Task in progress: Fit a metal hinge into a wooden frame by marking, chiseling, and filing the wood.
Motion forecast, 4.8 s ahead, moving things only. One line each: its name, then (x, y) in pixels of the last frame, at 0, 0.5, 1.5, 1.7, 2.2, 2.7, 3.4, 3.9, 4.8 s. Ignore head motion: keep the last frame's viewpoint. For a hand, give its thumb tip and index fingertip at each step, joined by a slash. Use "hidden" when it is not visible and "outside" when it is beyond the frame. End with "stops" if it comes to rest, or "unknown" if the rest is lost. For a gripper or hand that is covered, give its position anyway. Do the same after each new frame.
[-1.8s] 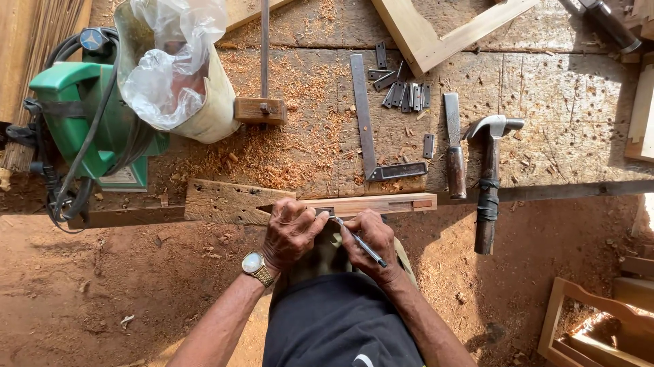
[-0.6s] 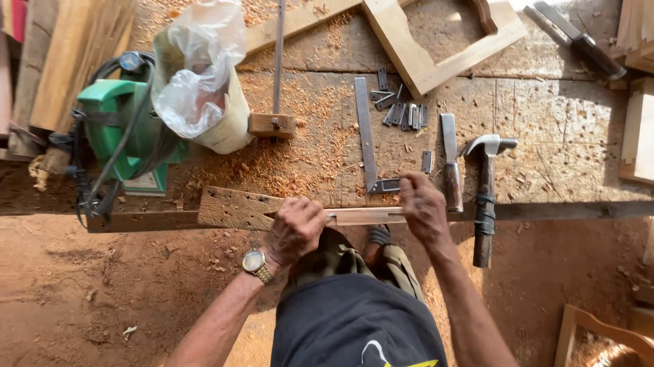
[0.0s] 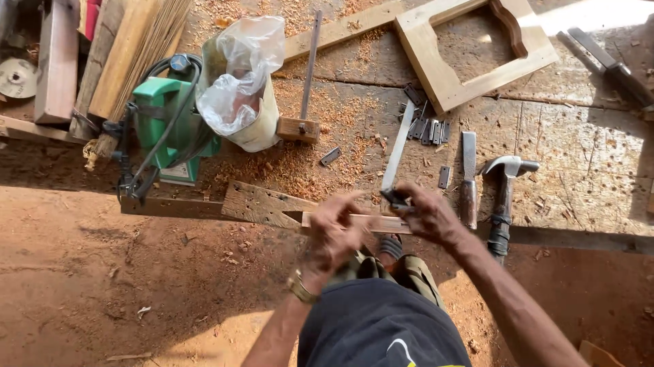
clear ballpoint pen: (336, 245) (318, 269) (347, 250) (349, 250) (350, 249) (350, 250) (338, 243) (350, 244) (349, 244)
metal try square: (395, 156) (380, 193) (366, 190) (367, 188) stops
left hand: (379, 214)/(365, 192) (291, 254)/(305, 251) (370, 235)/(371, 241) (369, 236)/(369, 242) (370, 237)/(371, 241) (369, 238)/(370, 243) (307, 257)/(335, 236) (345, 241)/(357, 235) (346, 242)/(358, 232)
right hand: (392, 210)/(394, 195) (375, 261)/(373, 242) (376, 252)/(360, 225) stops

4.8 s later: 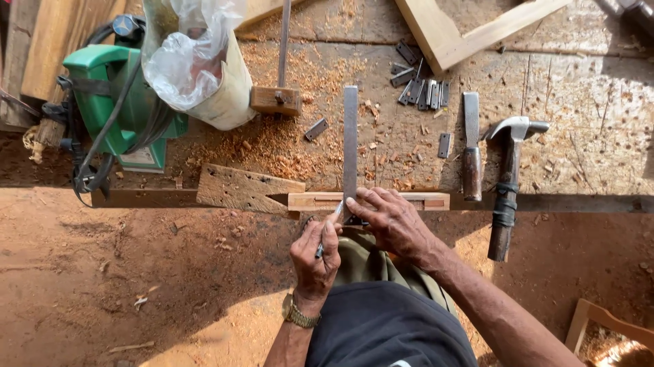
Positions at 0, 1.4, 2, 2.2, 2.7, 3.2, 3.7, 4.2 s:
clear ballpoint pen: (329, 229) (314, 124) stops
metal try square: (349, 158) (367, 109) stops
wood-handled chisel: (471, 147) (471, 147) (454, 148) (478, 148) (345, 218) (291, 214) (305, 228) (310, 230)
left hand: (327, 225)/(341, 213) (330, 152)/(318, 136) (435, 222)/(449, 213) (442, 232)/(463, 219) (373, 249)/(376, 223) (316, 205)/(306, 211) (317, 224)/(317, 236) (331, 228)/(326, 241)
right hand: (364, 227)/(345, 202) (392, 162)/(393, 155) (449, 178)/(467, 159) (464, 183)/(472, 171) (406, 273)/(435, 250) (340, 229)/(359, 203) (342, 221)/(355, 209) (344, 216)/(353, 208)

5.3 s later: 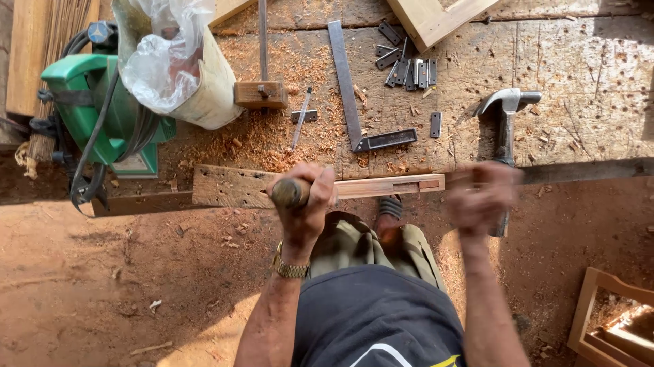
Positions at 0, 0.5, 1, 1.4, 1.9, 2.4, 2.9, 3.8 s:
wood-handled chisel: (296, 192) (317, 190) (322, 203) hidden hidden hidden (230, 204) (421, 302)
claw hammer: (504, 153) (519, 160) (461, 288) (432, 268) (466, 361) (424, 284) (505, 161) (518, 148)
left hand: (333, 172)/(327, 195) (358, 170)/(343, 190) (361, 188)/(349, 194) (348, 194)/(336, 211) (343, 199)/(337, 192) (336, 198)/(325, 184) (270, 171)/(252, 177) (350, 239)/(328, 195)
right hand: (450, 167)/(464, 171) (502, 155)/(506, 148) (422, 265)/(439, 250) (420, 258)/(418, 233) (424, 280)/(441, 287) (406, 255)/(415, 235) (478, 145)/(496, 140) (406, 317)/(407, 317)

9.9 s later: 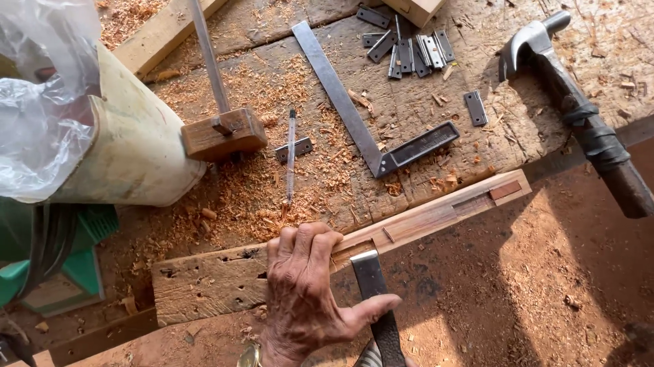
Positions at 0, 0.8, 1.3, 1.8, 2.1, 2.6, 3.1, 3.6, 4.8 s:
wood-handled chisel: hidden (421, 330) outside (599, 65) stops
small metal hinge: (475, 108) (475, 108) (475, 108) (475, 108) (466, 115) (484, 213) (458, 233) (458, 232) (447, 230)
left hand: (403, 299)/(344, 245) (342, 308)/(327, 240) (359, 253)/(307, 196) (320, 252)/(319, 223) (334, 256)/(328, 225) (485, 254)/(446, 238) (455, 247)/(460, 249) (447, 236)/(456, 246) (430, 240)/(424, 230)

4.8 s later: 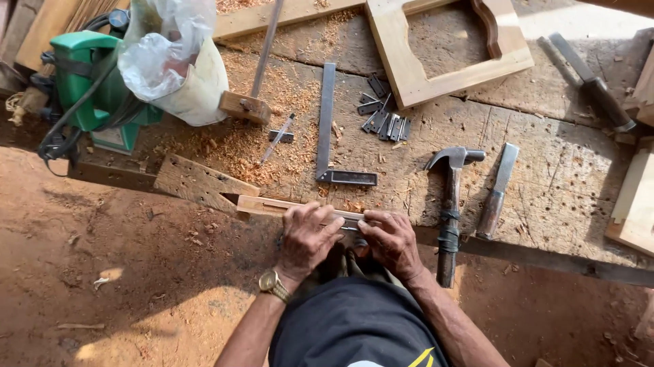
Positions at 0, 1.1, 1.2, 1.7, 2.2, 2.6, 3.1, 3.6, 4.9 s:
small metal hinge: (349, 226) (358, 225) (358, 225) (356, 224) (361, 227) (360, 220) stops
left hand: (343, 230)/(341, 222) (343, 231)/(352, 230) (344, 231)/(352, 231) (349, 226)/(353, 227) (348, 223)/(352, 222) (356, 226)/(356, 222) (351, 231)/(351, 224) (353, 224)/(353, 222) (345, 221)/(349, 219)
right hand: (361, 231)/(359, 229) (361, 234)/(365, 231) (361, 233)/(364, 230) (358, 233)/(358, 232) (357, 232)/(359, 223) (360, 227)/(364, 225) (364, 228)/(369, 227) (362, 233)/(365, 225) (369, 228)/(374, 232)

